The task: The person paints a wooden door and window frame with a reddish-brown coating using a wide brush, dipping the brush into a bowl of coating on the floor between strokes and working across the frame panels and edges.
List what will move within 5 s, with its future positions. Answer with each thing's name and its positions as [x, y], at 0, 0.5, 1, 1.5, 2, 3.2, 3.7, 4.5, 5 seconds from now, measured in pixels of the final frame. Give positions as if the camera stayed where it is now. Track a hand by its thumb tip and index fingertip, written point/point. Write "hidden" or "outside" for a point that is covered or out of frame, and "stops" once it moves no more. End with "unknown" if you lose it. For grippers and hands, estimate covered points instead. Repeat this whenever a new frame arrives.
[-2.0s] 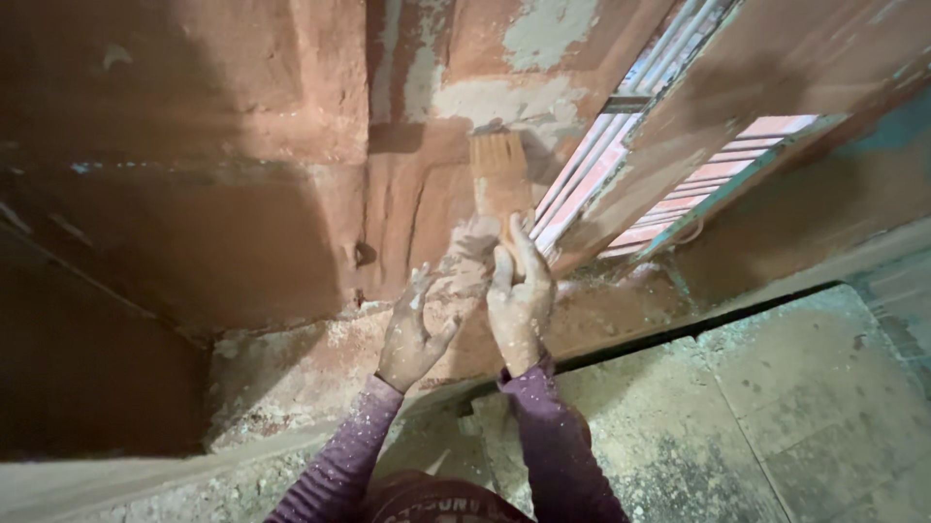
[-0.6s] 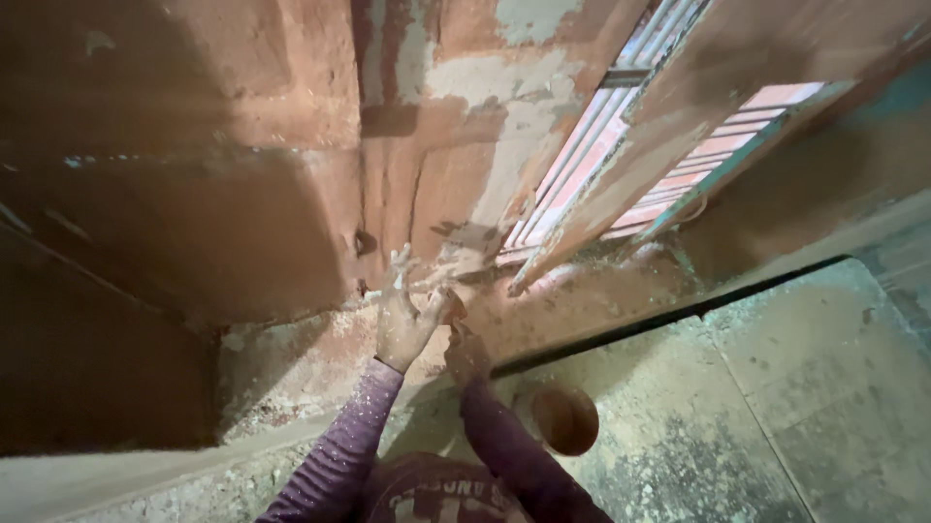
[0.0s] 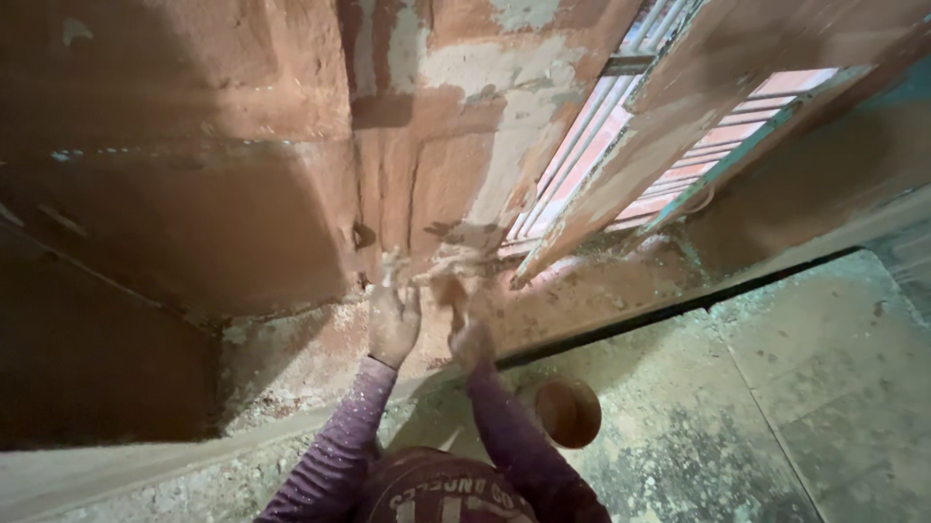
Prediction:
wide paintbrush: [452, 301] [449, 300] [457, 283] [465, 244] [448, 277] [470, 314] [455, 288] [472, 249] [483, 194]
left hand: [412, 286]/[400, 257] [405, 285]/[395, 261] [405, 287]/[393, 263] [409, 297]/[394, 278] [383, 350]/[365, 331] [402, 312]/[405, 292] [400, 317]/[388, 292] [417, 323]/[404, 301] [395, 311]/[385, 291]
right hand: [453, 303]/[457, 273] [445, 309]/[444, 300] [460, 290]/[467, 268] [470, 285]/[474, 262] [451, 307]/[454, 288] [467, 300]/[469, 289] [463, 292]/[467, 277] [471, 290]/[478, 271] [486, 258]/[494, 238]

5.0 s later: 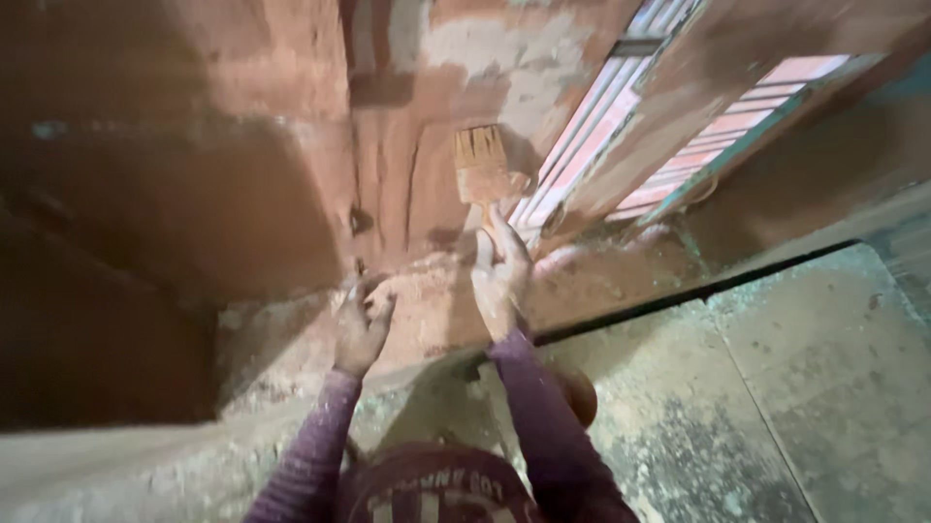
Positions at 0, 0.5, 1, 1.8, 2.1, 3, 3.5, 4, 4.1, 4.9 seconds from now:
wide paintbrush: [483, 180] [473, 159] [452, 203] [446, 210] [449, 243] [426, 287] [449, 229] [479, 169] [463, 233] [470, 167]
left hand: [391, 299]/[382, 279] [413, 300]/[403, 279] [403, 295]/[393, 275] [400, 294]/[389, 273] [388, 285]/[377, 267] [376, 288]/[366, 273] [406, 295]/[400, 280] [411, 295]/[406, 280] [411, 292]/[405, 278] [418, 285]/[409, 272]
right hand: [486, 246]/[494, 225] [475, 240]/[484, 208] [460, 254]/[466, 230] [446, 250]/[457, 227] [451, 266]/[456, 247] [432, 279]/[439, 264] [450, 248]/[455, 228] [481, 232]/[487, 212] [457, 253]/[464, 237] [481, 226]/[486, 205]

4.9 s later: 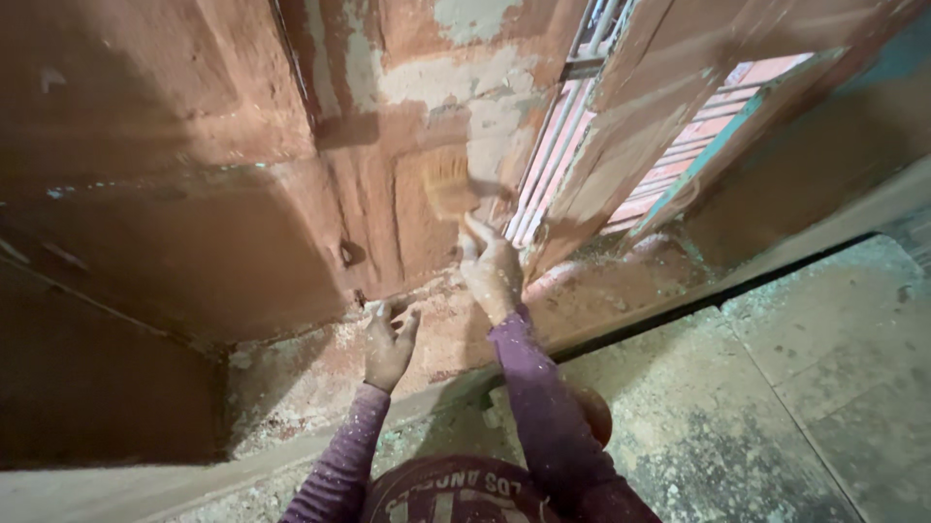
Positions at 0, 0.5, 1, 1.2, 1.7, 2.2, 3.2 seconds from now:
wide paintbrush: [451, 195] [470, 172] [473, 193] [451, 243] [477, 205] [526, 162] [488, 207]
right hand: [467, 249]/[471, 229] [479, 245]/[486, 222] [476, 254]/[484, 234] [458, 280]/[463, 259] [479, 250]/[486, 232] [519, 234]/[542, 209] [489, 254]/[489, 228]

